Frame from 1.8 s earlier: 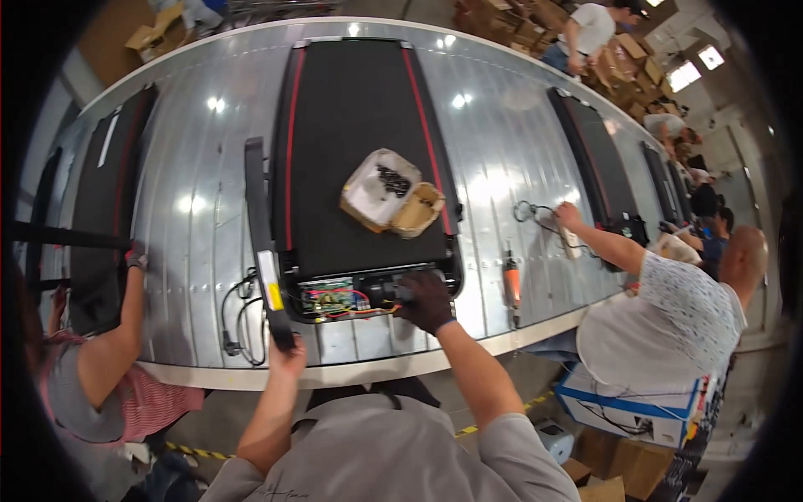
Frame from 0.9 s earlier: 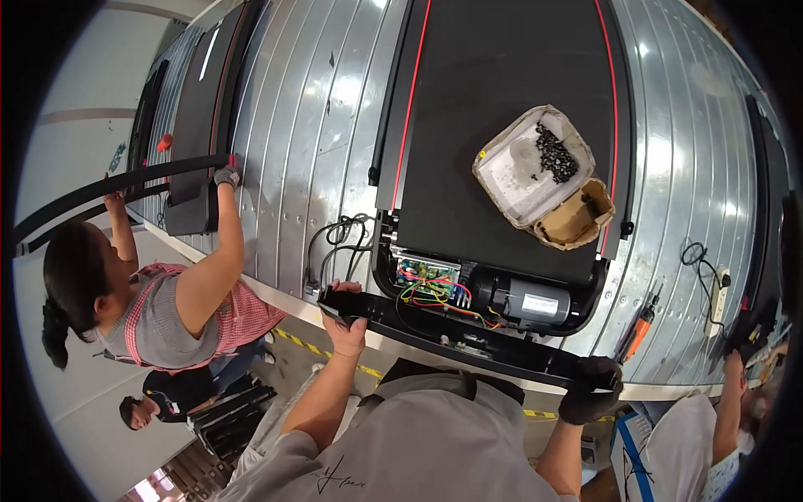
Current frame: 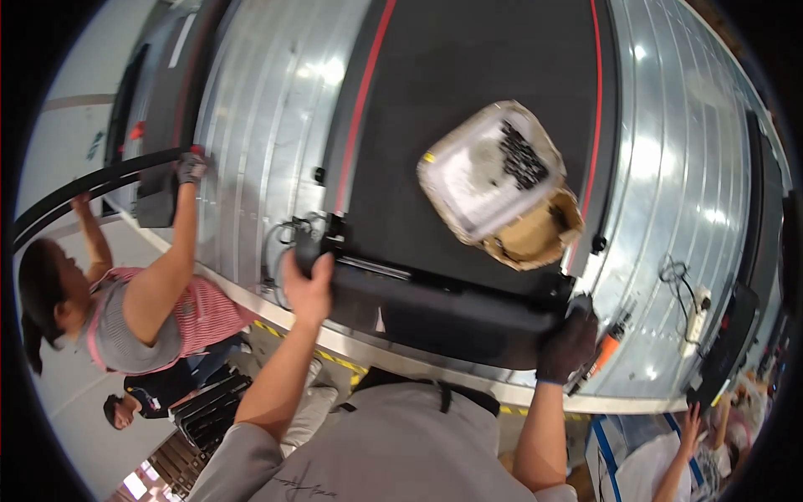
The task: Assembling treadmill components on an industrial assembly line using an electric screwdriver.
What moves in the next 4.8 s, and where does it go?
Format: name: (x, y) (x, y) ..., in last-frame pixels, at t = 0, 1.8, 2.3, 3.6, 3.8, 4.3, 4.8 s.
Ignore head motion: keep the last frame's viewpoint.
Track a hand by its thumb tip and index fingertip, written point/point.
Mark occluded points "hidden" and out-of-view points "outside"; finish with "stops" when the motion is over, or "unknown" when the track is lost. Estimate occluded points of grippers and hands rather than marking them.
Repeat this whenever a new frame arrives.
black motor cover with display: (439, 316) (537, 293) (562, 351) stops
black treadmill base with red stripes: (477, 125) (495, 94) (441, 163) stops
orange electric screwdriver: (607, 348) (527, 312) (483, 281) (464, 313) (454, 307) (419, 242) hidden
left hand: (325, 256)/(302, 248) (422, 213)/(407, 205) (442, 114)/(440, 111) (471, 240)/(470, 245) (463, 247)/(462, 249) (470, 209)/(471, 216) (470, 276)/(476, 274)
right hand: (574, 311)/(587, 308) (502, 315)/(513, 309) (468, 288)/(473, 283) (442, 323)/(469, 314) (433, 316)/(459, 305) (391, 230)/(407, 232) (371, 241)/(393, 240)

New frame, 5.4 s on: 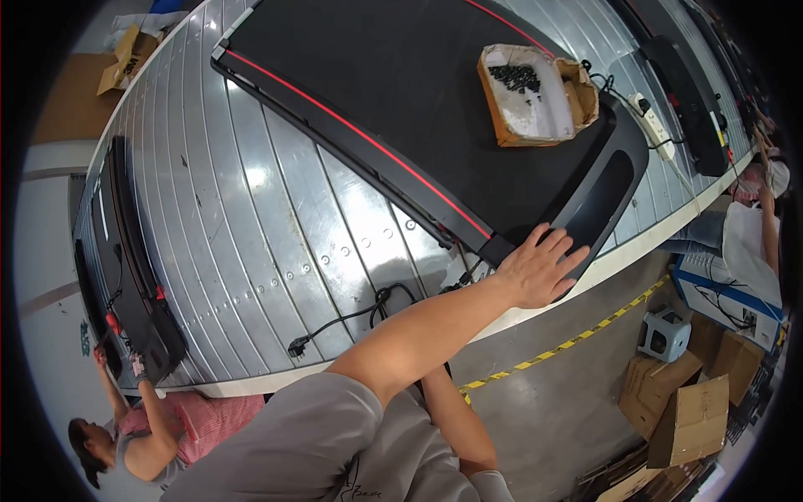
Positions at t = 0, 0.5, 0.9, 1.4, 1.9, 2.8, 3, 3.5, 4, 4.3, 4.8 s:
orange electric screwdriver: hidden (470, 327) (505, 312) (492, 279) (466, 286) (395, 297) (397, 300) (389, 314) (385, 325) (381, 331) (396, 338)
left hand: (568, 279)/(582, 247) (477, 117)/(477, 118) (460, 130)/(463, 123) (461, 206)/(466, 210) (421, 228)/(427, 234) (353, 259)/(359, 256) (355, 262)/(361, 257) (348, 286)/(356, 283) (342, 293)/(348, 293) (328, 302)/(329, 294) (357, 280)/(349, 243)
right hand: (390, 337)/(399, 323) (437, 326)/(461, 323) (480, 312)/(507, 307) (474, 300)/(500, 277) (462, 312)/(481, 284) (402, 323)/(409, 300) (401, 325)/(407, 302) (397, 339)/(402, 312) (390, 351)/(397, 324) (386, 357)/(394, 331) (399, 357)/(407, 336)

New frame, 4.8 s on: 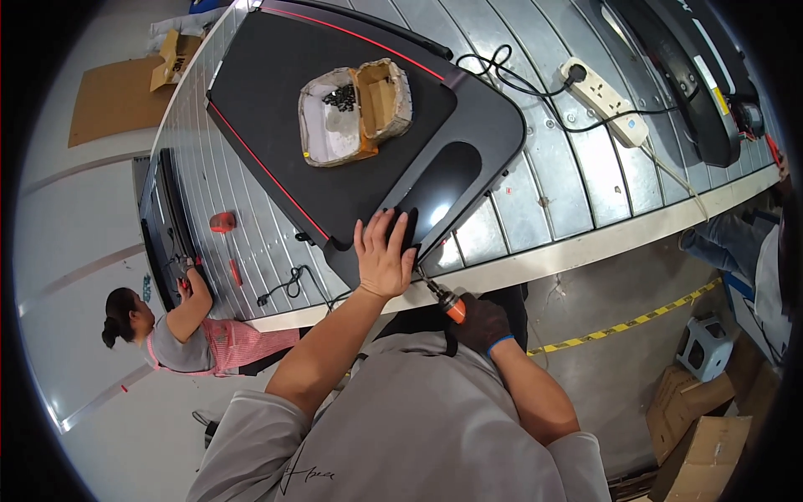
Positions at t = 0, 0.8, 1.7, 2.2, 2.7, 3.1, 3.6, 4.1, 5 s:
black motor cover with display: (435, 195) (435, 195) (435, 195) (435, 195) (435, 195) (435, 195) (435, 195) (421, 206) (314, 295)
black treadmill base with red stripes: (339, 125) (339, 125) (339, 125) (339, 125) (339, 125) (339, 125) (339, 125) (328, 131) (261, 170)
orange electric screwdriver: (452, 306) (545, 281) (535, 255) (530, 263) (477, 239) (480, 252) (503, 237) (543, 241) (606, 230)
left hand: (413, 250)/(404, 215) (429, 128)/(429, 126) (499, 196)/(505, 202) (495, 215)/(501, 218) (447, 203)/(454, 196) (434, 233)/(425, 202) (452, 235)/(460, 207) (446, 239)/(450, 226) (378, 155)/(379, 149)
right hand: (452, 326)/(464, 306) (523, 285)/(543, 279) (519, 279)/(544, 259) (518, 286)/(532, 264) (472, 263)/(490, 243) (480, 276)/(491, 254) (503, 259)/(514, 234) (527, 252)/(546, 245) (591, 247)/(608, 236)

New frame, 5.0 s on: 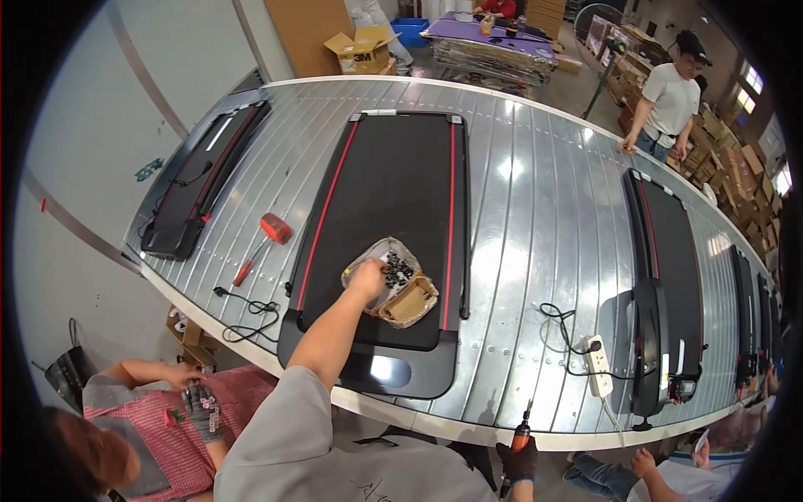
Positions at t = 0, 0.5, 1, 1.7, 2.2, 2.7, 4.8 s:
orange electric screwdriver: (521, 438) (480, 424) (449, 399) (451, 391) (433, 410) (446, 424) (396, 375)
left hand: (380, 273)/(383, 268) (347, 263)/(346, 258) (310, 258)/(309, 254) (356, 323)/(355, 322) (373, 370)/(381, 374) (385, 392)/(387, 392) (341, 355)/(346, 354)
right hand: (501, 447)/(520, 443) (461, 431)/(482, 430) (437, 409)/(458, 403) (444, 416)/(460, 391) (438, 433)/(444, 406) (452, 452)/(449, 427) (381, 391)/(394, 366)

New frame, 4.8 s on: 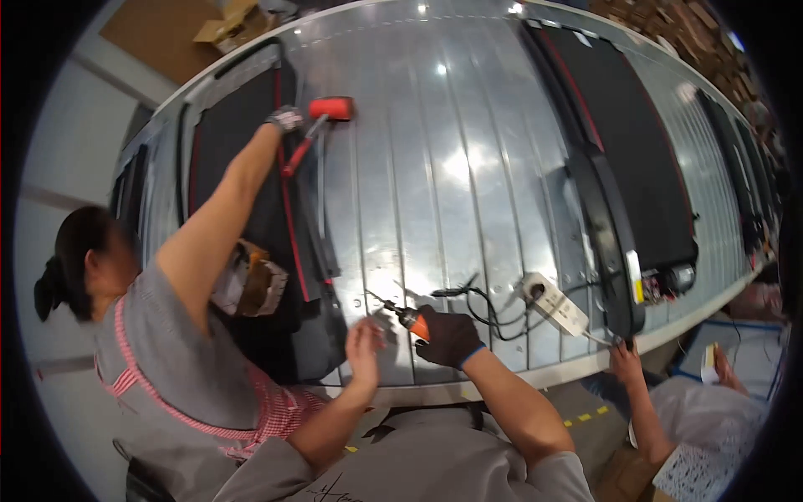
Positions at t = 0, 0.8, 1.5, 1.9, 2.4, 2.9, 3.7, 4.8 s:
orange electric screwdriver: (417, 324) (227, 243) (323, 275) (275, 291) (269, 268) (278, 284) (494, 329) (538, 457)
cardboard box of screws: (251, 280) (251, 280) (251, 280) (251, 280) (251, 280) (251, 280) (231, 262) (363, 266)
left hand: (357, 325)/(362, 321) (183, 194)/(199, 195) (316, 305)/(320, 297) (297, 344)/(298, 334) (260, 354)/(259, 344) (268, 323)/(263, 310) (237, 284)/(228, 275) (334, 260)/(330, 239)
right hand: (408, 345)/(411, 316) (254, 264)/(251, 235) (378, 289)/(365, 280) (361, 327)/(343, 314) (349, 326)/(340, 318) (363, 313)/(350, 308) (494, 352)/(513, 324) (551, 429)/(542, 422)

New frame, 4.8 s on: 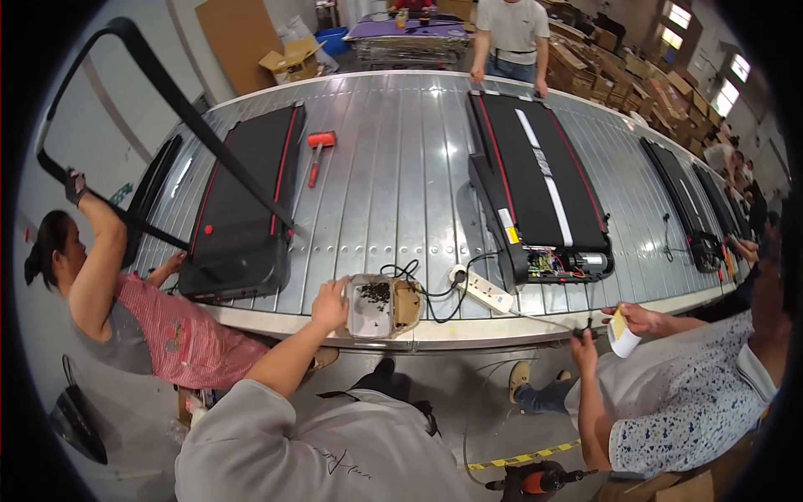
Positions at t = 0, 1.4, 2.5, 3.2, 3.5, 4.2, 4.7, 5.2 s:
orange electric screwdriver: (542, 482) (522, 455) (550, 412) (629, 261) stops
cardboard box of screws: (381, 306) (376, 202) (515, 223) stops
black motor cover with yellow label: (498, 220) (498, 220) (498, 220) (498, 220) (498, 220) (372, 268) (363, 274) (614, 252)
left hand: (347, 304)/(348, 283) (315, 229)/(320, 223) (486, 352)/(494, 342) (436, 385)/(427, 376) (489, 374)/(476, 374) (353, 359)/(383, 363) (332, 379)/(352, 371) (370, 453)/(322, 406)
right hand: (547, 470)/(537, 465) (482, 453)/(507, 442) (507, 436)/(534, 428) (457, 388)/(463, 358) (494, 380)/(501, 347) (491, 349)/(497, 321) (498, 359)/(504, 323) (646, 402)/(622, 396)

